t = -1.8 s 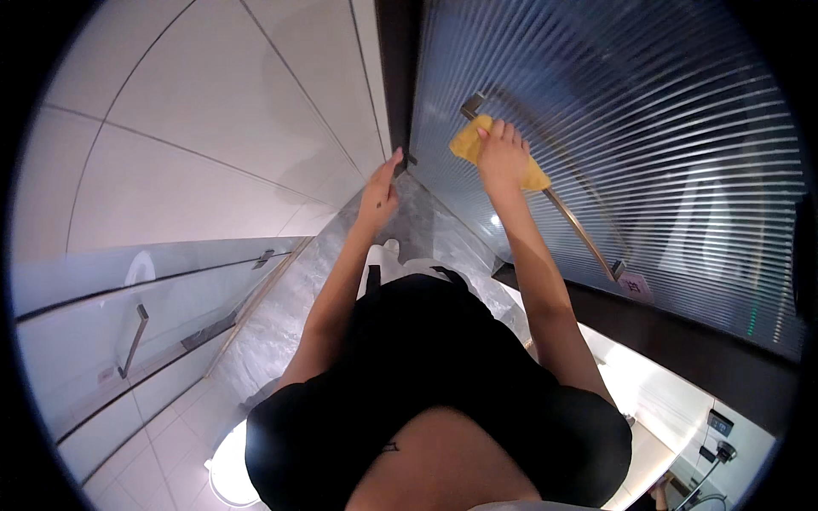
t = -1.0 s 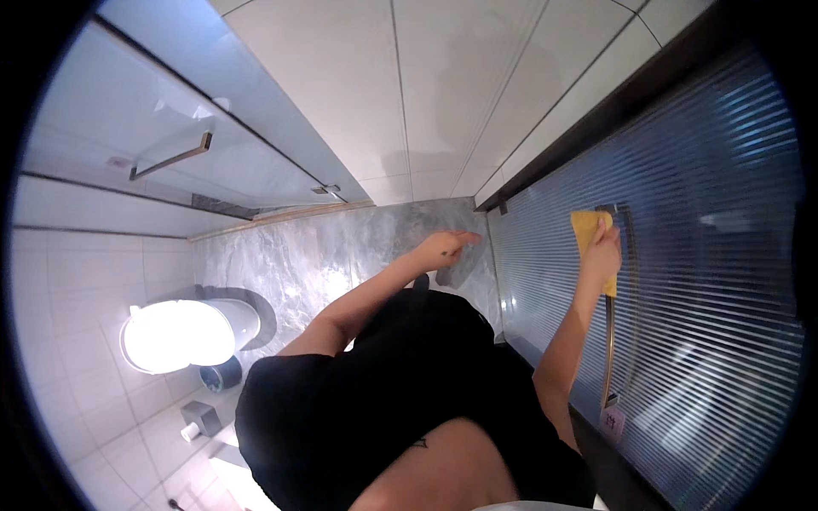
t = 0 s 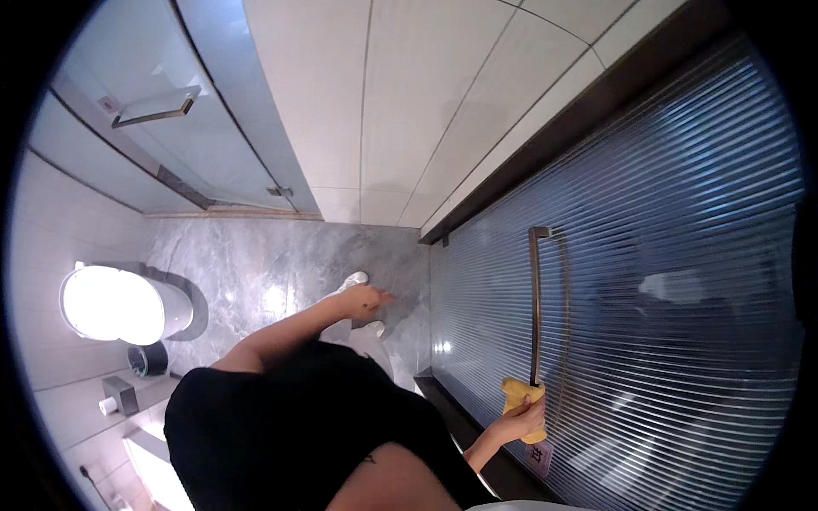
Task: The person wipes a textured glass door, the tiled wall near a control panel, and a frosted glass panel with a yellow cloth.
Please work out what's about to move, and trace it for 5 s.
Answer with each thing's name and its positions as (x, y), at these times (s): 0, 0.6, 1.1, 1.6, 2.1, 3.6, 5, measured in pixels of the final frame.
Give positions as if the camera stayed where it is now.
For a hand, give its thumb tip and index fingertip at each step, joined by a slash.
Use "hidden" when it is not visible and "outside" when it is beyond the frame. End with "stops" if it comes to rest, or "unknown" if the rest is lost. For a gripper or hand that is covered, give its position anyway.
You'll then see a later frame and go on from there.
yellow cloth: (524, 406) (480, 331) (172, 154) hidden (171, 50) outside (152, 21)
frosted glass shower door with metal handle: (160, 79) (160, 79) (160, 79) (171, 68) (180, 59) (115, 51) (129, 47)
left hand: (375, 307)/(397, 298) (335, 274)/(350, 245) (158, 184)/(158, 163) (171, 112)/(171, 113) (171, 112)/(169, 122) unknown
right hand: (532, 397)/(546, 395) (492, 361)/(502, 340) (189, 158)/(198, 135) unknown

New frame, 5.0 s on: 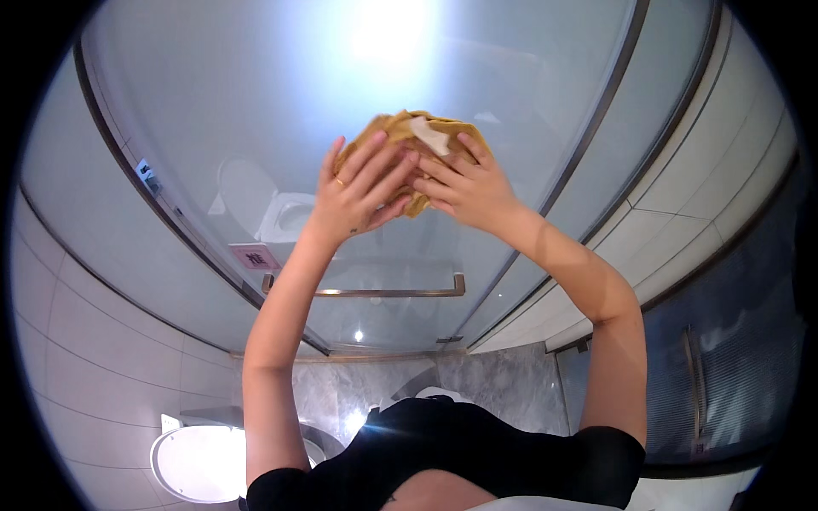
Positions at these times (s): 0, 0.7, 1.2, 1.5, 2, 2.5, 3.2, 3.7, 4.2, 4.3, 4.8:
yellow cloth: (413, 156) (439, 152) (449, 155) (440, 79) (287, 126) (411, 164) (478, 222) (546, 195) (530, 224) (541, 211) (584, 168)
frosted glass shower door with metal handle: (371, 192) (371, 192) (336, 211) (313, 206) (321, 208) (348, 210) (370, 201) stops
left hand: (407, 192)/(413, 159) (405, 203)/(381, 157) (263, 208)/(237, 188) (213, 213)/(187, 195) (231, 202)/(208, 180) (295, 251)/(286, 227) (398, 278)/(396, 275) (400, 288)/(395, 293) stops
right hand: (432, 196)/(408, 176) (408, 213)/(416, 181) (420, 193)/(412, 173) (414, 112)/(415, 81) (270, 167)/(240, 148) (404, 193)/(384, 173) (468, 235)/(458, 225) (519, 206)/(524, 185) (503, 229)/(512, 212) (512, 219)/(523, 198) (548, 178)/(573, 152)

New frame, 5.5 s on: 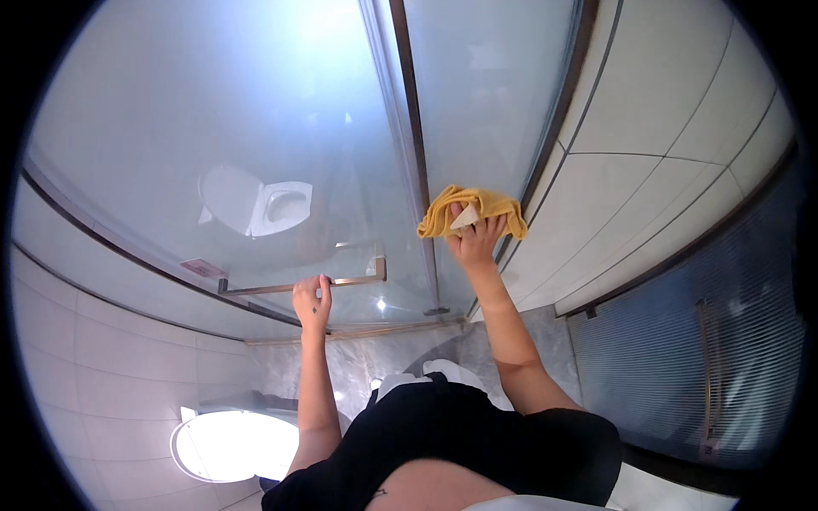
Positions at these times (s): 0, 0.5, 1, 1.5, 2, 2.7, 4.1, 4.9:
yellow cloth: (472, 212) (547, 22) outside (252, 190) (140, 75) (284, 227) (259, 210) (156, 164)
frosted glass shower door with metal handle: (294, 198) (303, 206) (300, 206) (293, 206) (293, 206) (293, 206) (316, 175) (290, 166)
left hand: (323, 277)/(326, 283) (324, 277)/(327, 283) (321, 276)/(321, 281) (195, 240)/(172, 225) (141, 190)/(112, 176) (145, 196)/(120, 186) (177, 189)/(149, 176) (142, 250)/(118, 242)
right hand: (446, 219)/(449, 202) outside (312, 36)/(256, 21) (265, 206)/(234, 211) (122, 92)/(95, 83) (284, 247)/(261, 241) (264, 229)/(239, 223) (160, 176)/(145, 169)

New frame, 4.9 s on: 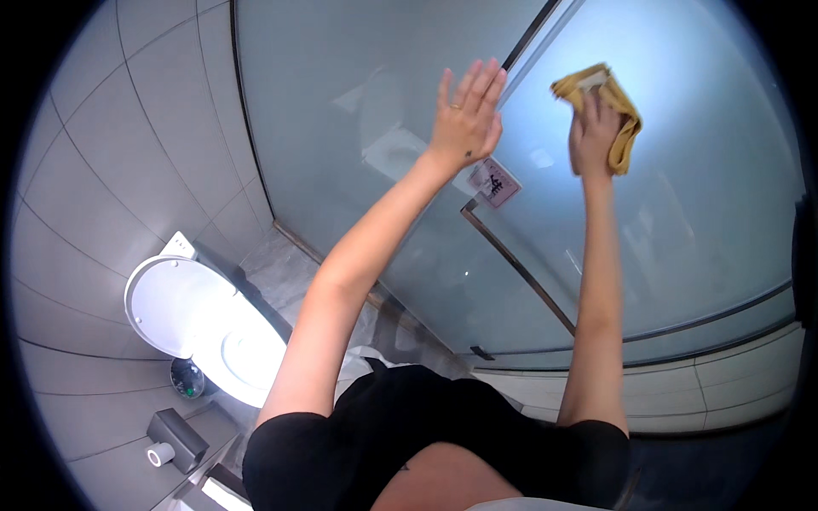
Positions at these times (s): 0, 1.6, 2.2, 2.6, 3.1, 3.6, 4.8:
yellow cloth: (601, 112) (440, 69) (394, 188) (475, 202) (489, 189) (530, 181) (555, 208)
frosted glass shower door with metal handle: (588, 211) (591, 244) (594, 232) (610, 231) (609, 235) (615, 233) (604, 297)
left hand: (496, 114)/(503, 74) (410, 111)/(419, 78) (408, 95)/(400, 57) (487, 95)/(477, 47) (472, 94)/(474, 54) (466, 93)/(456, 62) (350, 111)/(308, 104)
right hand: (577, 110)/(583, 90) (452, 75)/(460, 54) (381, 194)/(377, 177) (473, 218)/(474, 204) (491, 205)/(490, 190) (529, 196)/(533, 180) (549, 218)/(557, 206)

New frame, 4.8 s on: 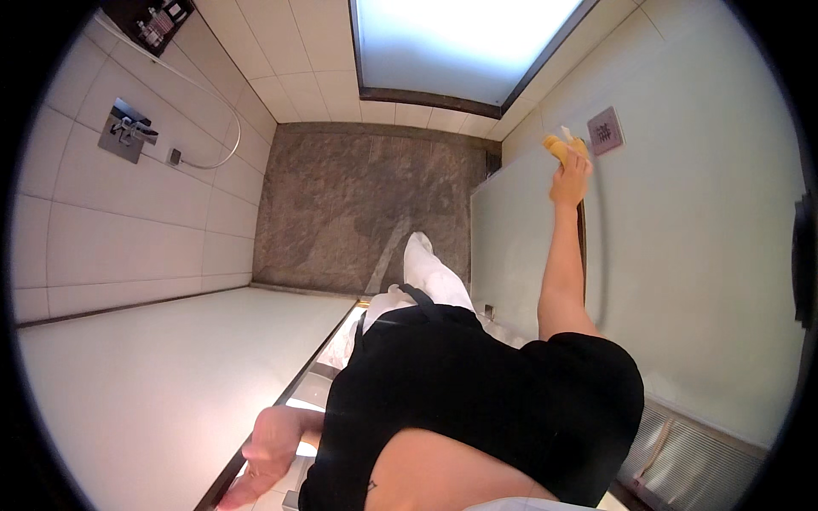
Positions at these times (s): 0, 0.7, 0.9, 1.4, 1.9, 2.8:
yellow cloth: (566, 148) (570, 176) (508, 118) outside hidden hidden
frosted glass shower door with metal handle: (658, 268) (655, 266) (667, 243) stops
left hand: (235, 449)/(220, 508) (366, 53)/(343, 26) (412, 5)/outside outside unknown
right hand: (562, 164)/(569, 147) (569, 170)/(579, 163) (541, 113)/(528, 105) unknown

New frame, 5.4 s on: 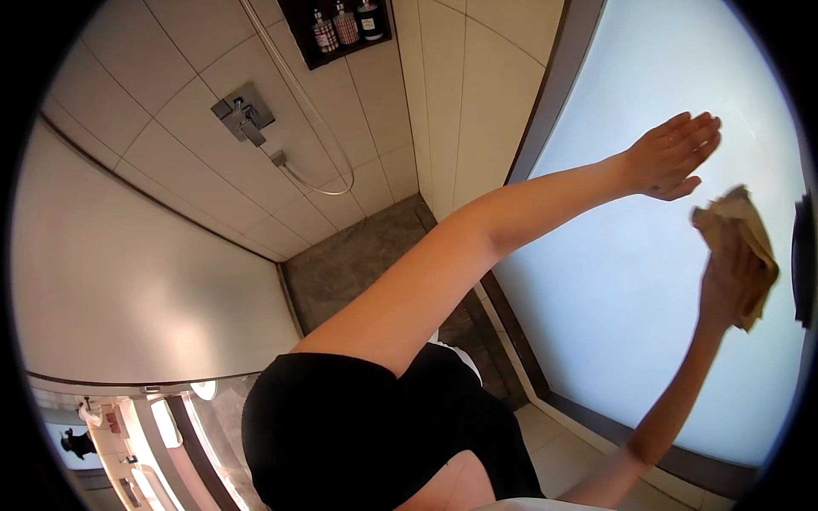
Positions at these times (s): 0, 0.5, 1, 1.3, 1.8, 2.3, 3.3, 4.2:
yellow cloth: (739, 253) (761, 314) (771, 374) (698, 352) hidden (727, 459) (716, 375) (629, 358)
left hand: (693, 182)/(713, 140) (733, 183)/(748, 133) (736, 181)/(747, 129) (736, 172)/(749, 121) (754, 274)/(788, 256) (753, 317)/(786, 297) (657, 291)/(684, 304) (685, 303)/(716, 324)

